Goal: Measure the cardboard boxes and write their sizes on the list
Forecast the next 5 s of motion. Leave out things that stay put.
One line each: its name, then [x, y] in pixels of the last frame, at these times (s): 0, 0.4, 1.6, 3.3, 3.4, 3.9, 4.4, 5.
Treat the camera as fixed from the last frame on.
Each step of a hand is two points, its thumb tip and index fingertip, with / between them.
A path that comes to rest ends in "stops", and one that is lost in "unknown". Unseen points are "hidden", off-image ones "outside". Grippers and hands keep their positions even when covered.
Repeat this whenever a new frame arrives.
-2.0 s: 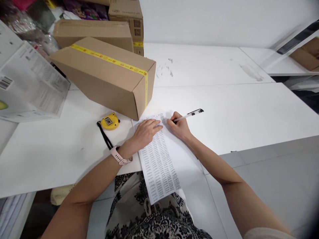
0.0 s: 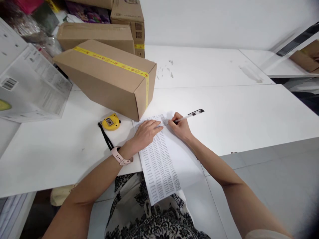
black and clear pen: [189, 116] [189, 116] [189, 116] [174, 148] stops
yellow tape measure: [111, 122] [111, 122] [111, 122] [111, 122] [111, 122] [111, 122] [110, 123] [101, 117]
cardboard box with yellow tape: [109, 78] [109, 78] [109, 78] [109, 78] [109, 78] [109, 78] [109, 78] [110, 88]
right hand: [169, 121]/[175, 123] [169, 121]/[174, 123] [169, 121]/[174, 123] [190, 107]/[188, 106] [190, 110]/[188, 108] [190, 116]/[190, 114] [193, 122]/[191, 118] [126, 109]/[148, 62]

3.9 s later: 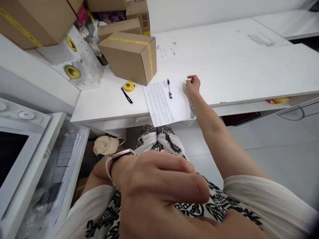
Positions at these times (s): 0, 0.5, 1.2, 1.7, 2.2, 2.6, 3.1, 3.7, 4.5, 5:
yellow tape measure: [129, 86] [128, 87] [122, 88] [109, 74] [97, 90] [111, 87] [133, 94] [93, 84] [97, 87] [98, 88]
cardboard box with yellow tape: [131, 57] [131, 57] [126, 58] [128, 58] [128, 55] [129, 69] stops
right hand: [186, 80]/[187, 79] [186, 80]/[186, 79] [136, 65]/[148, 35] [140, 60]/[155, 35] [156, 34]/[151, 48] [163, 37]/[165, 46] [128, 64]/[140, 79] [162, 55]/[167, 64] [156, 63]/[161, 69] [156, 64]/[161, 71]

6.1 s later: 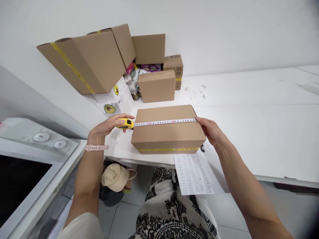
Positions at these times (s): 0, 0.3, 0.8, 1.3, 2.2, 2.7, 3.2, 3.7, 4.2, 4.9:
yellow tape measure: [126, 123] [125, 124] [150, 187] [177, 173] [178, 182] [179, 180] [179, 180] [171, 180] [170, 204] [129, 168]
left hand: [127, 122]/[134, 120] [128, 124]/[134, 121] [156, 211]/[172, 175] [177, 162]/[186, 150] [178, 174]/[169, 145] [178, 173]/[172, 144] [178, 173]/[173, 145] [176, 177]/[181, 164] [172, 182]/[176, 194] [130, 151]/[131, 154]
right hand: [194, 117]/[198, 125] [193, 118]/[200, 125] [184, 90]/[189, 96] [179, 107]/[178, 104] [180, 107]/[177, 107] [181, 108]/[177, 108] [172, 105]/[173, 106] [185, 91]/[191, 96] [242, 158]/[231, 148] [206, 142]/[207, 142]

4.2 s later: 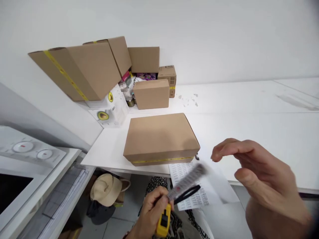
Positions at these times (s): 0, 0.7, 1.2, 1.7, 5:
yellow tape measure: [163, 220] [120, 180] [145, 183] [170, 161] [163, 142]
cardboard box with yellow tape: [160, 139] [162, 138] [159, 120] stops
left hand: [166, 195]/[170, 207] [121, 161]/[123, 164] [151, 159]/[152, 167] [170, 139]/[173, 144] [164, 128]/[164, 124]
right hand: [231, 169]/[220, 159] [199, 151]/[200, 150] [191, 122]/[190, 109] [164, 100]/[162, 95] unknown

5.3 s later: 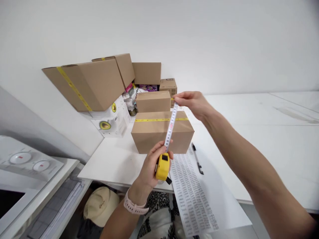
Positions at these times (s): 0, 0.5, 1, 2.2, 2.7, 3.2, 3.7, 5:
black and clear pen: [197, 159] [197, 159] [198, 158] [217, 141] [215, 143] [215, 146] [212, 147] [212, 146]
yellow tape measure: [162, 167] [171, 192] [147, 164] [146, 151] stops
left hand: [168, 147]/[169, 143] [178, 168]/[178, 167] [148, 153]/[148, 153] unknown
right hand: [172, 102]/[174, 102] [181, 180]/[173, 179] [196, 154]/[201, 154] [210, 135]/[205, 138] [195, 144]/[196, 148] [193, 149]/[201, 152] stops

